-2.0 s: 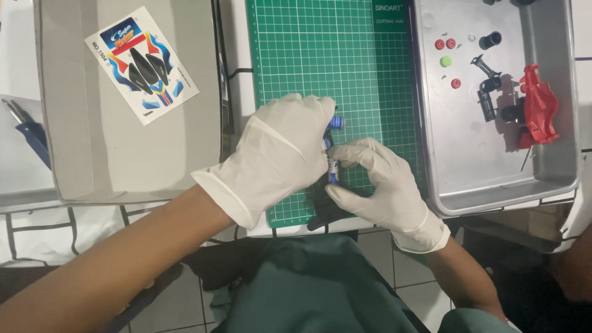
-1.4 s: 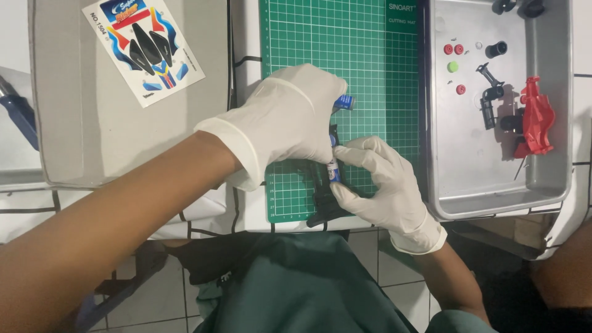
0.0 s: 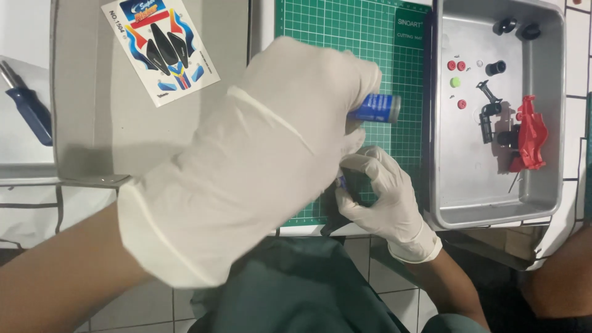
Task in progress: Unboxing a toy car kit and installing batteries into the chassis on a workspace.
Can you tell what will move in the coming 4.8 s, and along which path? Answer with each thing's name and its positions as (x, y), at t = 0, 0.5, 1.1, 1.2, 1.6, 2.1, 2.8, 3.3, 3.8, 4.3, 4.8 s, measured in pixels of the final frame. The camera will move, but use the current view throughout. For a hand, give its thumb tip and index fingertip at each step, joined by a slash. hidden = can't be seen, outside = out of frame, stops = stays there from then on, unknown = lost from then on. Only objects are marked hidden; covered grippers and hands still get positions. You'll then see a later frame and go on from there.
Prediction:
black toy car chassis: (333, 203) (326, 168) (333, 169) (334, 169) (335, 170) (333, 166) (334, 154) (333, 156) (331, 159) (358, 155) (343, 173)
blue and white AA battery: (341, 180) (337, 175) (341, 178) (344, 177) (349, 165) stops
blue and white AA battery: (375, 108) (322, 224) (311, 209) (309, 208) (346, 251) (339, 181) (334, 171) (330, 164) (352, 170) stops
left hand: (326, 140)/(331, 147) (353, 245)/(306, 224) (330, 233)/(295, 211) (339, 237)/(294, 213) (364, 247)/(328, 244) (338, 221)/(305, 205) (334, 218)/(298, 227) (307, 215)/(304, 235) (318, 241)/(311, 224) (350, 163)/(341, 125) (349, 220)/(320, 174)
right hand: (343, 186)/(346, 168) (341, 185)/(340, 170) (379, 178)/(344, 174) (381, 176)/(350, 173) (351, 253)/(350, 238) (352, 189)/(353, 188) (331, 190)/(330, 184) (331, 187)/(330, 181) (330, 220)/(351, 207) (400, 183)/(382, 174) (368, 173)/(368, 147)

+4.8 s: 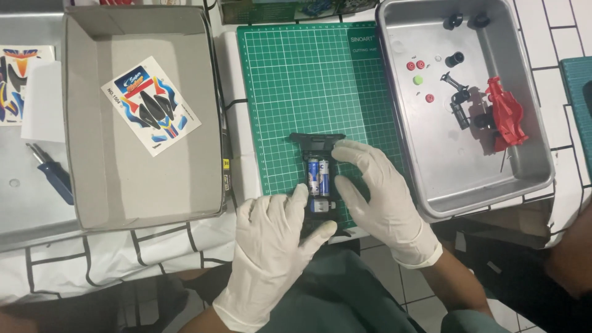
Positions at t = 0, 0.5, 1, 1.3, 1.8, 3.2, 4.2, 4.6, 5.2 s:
blue and white AA battery: (314, 177) (314, 177) (316, 164) (316, 164) (315, 165) (314, 164) (315, 172) (308, 186) (307, 176)
blue and white AA battery: (325, 178) (325, 163) (326, 160) (326, 160) (325, 162) (322, 162) (324, 174) (319, 184) (314, 175)
left hand: (334, 225)/(302, 187) (340, 200)/(306, 147) (334, 197)/(311, 149) (335, 196)/(311, 148) (335, 197)/(310, 146) (310, 186)/(310, 143) (312, 192)/(308, 148) (317, 215)/(291, 171) (338, 225)/(298, 183)
right hand: (343, 178)/(335, 155) (322, 179)/(329, 150) (322, 180)/(327, 148) (321, 179)/(327, 146) (319, 178)/(326, 152) (320, 174)/(326, 152) (325, 183)/(330, 154) (322, 182)/(323, 164) (317, 174)/(316, 165)

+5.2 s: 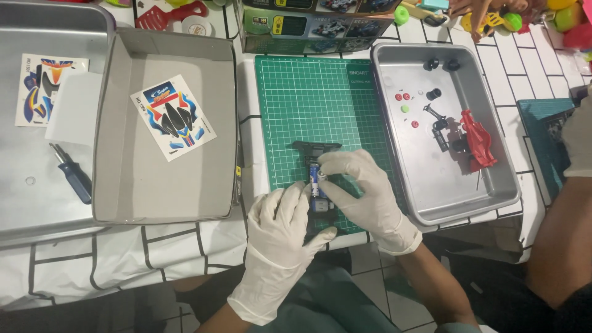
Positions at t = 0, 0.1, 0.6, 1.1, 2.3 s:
black toy car chassis: (318, 188) (319, 188) (321, 186) (323, 164) (323, 160)
blue and white AA battery: (314, 180) (315, 181) (319, 179) (322, 177) (356, 180)
blue and white AA battery: (323, 178) (321, 175) hidden hidden (371, 177)
left hand: (338, 231)/(302, 191) (338, 230)/(302, 192) (339, 226)/(305, 190) (343, 212)/(310, 174) (376, 188)/(360, 152)
right hand: (322, 181)/(323, 171) (318, 180)/(318, 169) (322, 176)/(328, 175) (326, 174)/(325, 166) (388, 209)/(379, 148)

